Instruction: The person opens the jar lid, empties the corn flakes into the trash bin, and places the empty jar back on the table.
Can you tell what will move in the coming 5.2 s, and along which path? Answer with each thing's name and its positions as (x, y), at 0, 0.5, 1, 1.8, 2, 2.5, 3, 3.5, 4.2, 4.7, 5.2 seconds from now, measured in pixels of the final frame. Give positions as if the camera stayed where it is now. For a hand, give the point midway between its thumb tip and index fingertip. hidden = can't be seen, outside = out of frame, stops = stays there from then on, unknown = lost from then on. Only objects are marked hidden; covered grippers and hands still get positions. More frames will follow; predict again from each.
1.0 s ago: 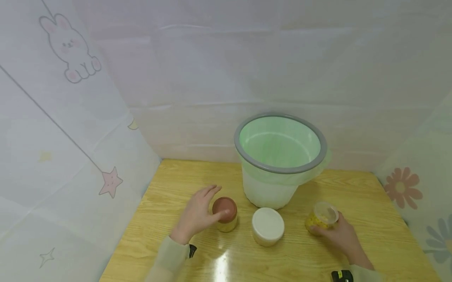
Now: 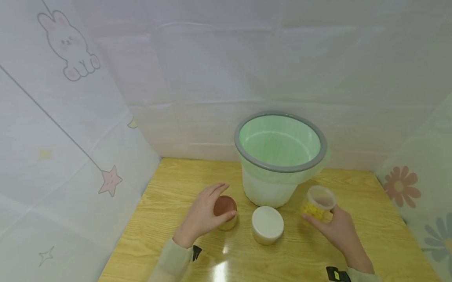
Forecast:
clear plastic jar: (318, 206) (297, 204) (263, 217) (253, 220) (253, 221) (253, 218) (253, 213) (257, 211) (251, 216) (261, 213) (255, 216)
clear plastic jar lid: (321, 197) (300, 194) (261, 206) (253, 212) (251, 212) (251, 209) (251, 205) (256, 202) (249, 207) (260, 202) (254, 206)
yellow corn flakes: (315, 211) (295, 212) (265, 223) (253, 219) (251, 218) (252, 216) (253, 211) (257, 210) (250, 214) (261, 215) (256, 217)
left hand: (237, 200) (249, 200) (265, 207) (272, 217) (271, 216) (271, 213) (268, 204) (264, 203) stops
right hand: (316, 208) (294, 208) (259, 222) (247, 225) (246, 223) (248, 217) (254, 212) (256, 211) (252, 217) (258, 210) (253, 215)

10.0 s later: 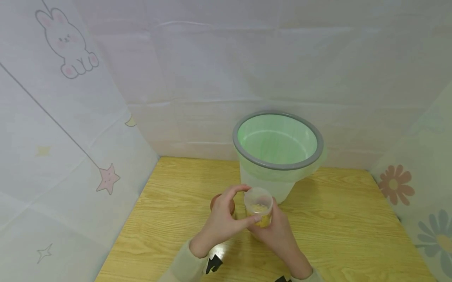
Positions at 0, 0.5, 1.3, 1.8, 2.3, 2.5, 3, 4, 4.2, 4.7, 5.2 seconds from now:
clear plastic jar: (259, 211) (251, 216) (259, 212) (253, 215) (257, 213) (257, 215) (257, 215) (275, 205) (282, 200) (299, 189) (315, 173)
clear plastic jar lid: (258, 201) (249, 206) (257, 201) (250, 205) (254, 204) (254, 205) (243, 193) (237, 189) (236, 191) (233, 193) (234, 195)
yellow corn flakes: (261, 215) (251, 214) (260, 215) (254, 214) (258, 216) (258, 217) (258, 220) (274, 210) (281, 206) (300, 195) (318, 181)
left hand: (261, 203) (265, 208) (261, 202) (265, 207) (260, 204) (262, 203) (255, 194) (244, 190) (242, 191) (239, 194) (241, 196)
right hand: (256, 211) (250, 216) (256, 212) (253, 216) (255, 214) (255, 215) (254, 219) (274, 206) (280, 202) (298, 191) (314, 175)

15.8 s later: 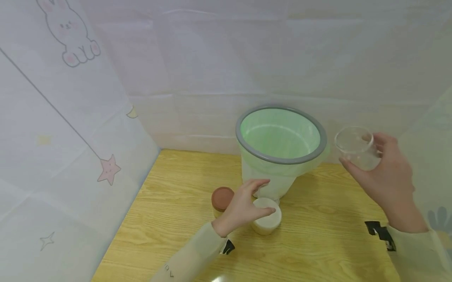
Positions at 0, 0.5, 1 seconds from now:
clear plastic jar: (357, 148) (362, 158) (350, 173)
clear plastic jar lid: (264, 197) (278, 200) (288, 206)
left hand: (278, 196) (286, 199) (299, 206)
right hand: (364, 149) (365, 161) (354, 177)

